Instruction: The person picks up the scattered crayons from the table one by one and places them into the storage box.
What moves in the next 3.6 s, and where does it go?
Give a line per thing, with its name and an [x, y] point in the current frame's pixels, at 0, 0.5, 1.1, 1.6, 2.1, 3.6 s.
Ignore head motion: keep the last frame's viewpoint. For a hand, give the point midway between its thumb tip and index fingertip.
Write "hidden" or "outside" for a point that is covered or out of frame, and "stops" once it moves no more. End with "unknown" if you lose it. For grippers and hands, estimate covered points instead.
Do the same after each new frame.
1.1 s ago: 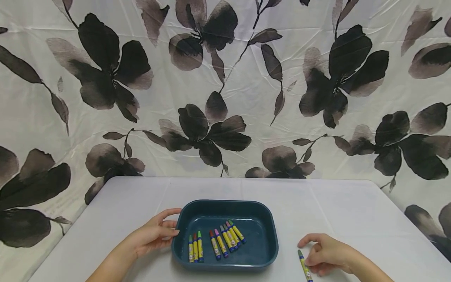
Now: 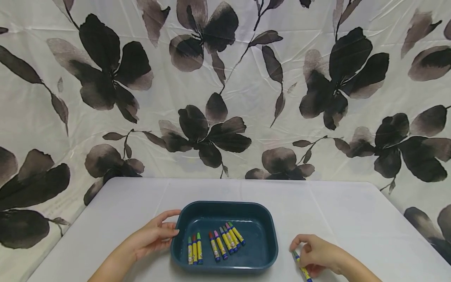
yellow crayon with green tip: [302, 267] [297, 250] [289, 232] [274, 222] [259, 220] [228, 236]
right hand: [287, 256] [283, 239] [276, 220] [260, 212] [246, 210] [217, 226]

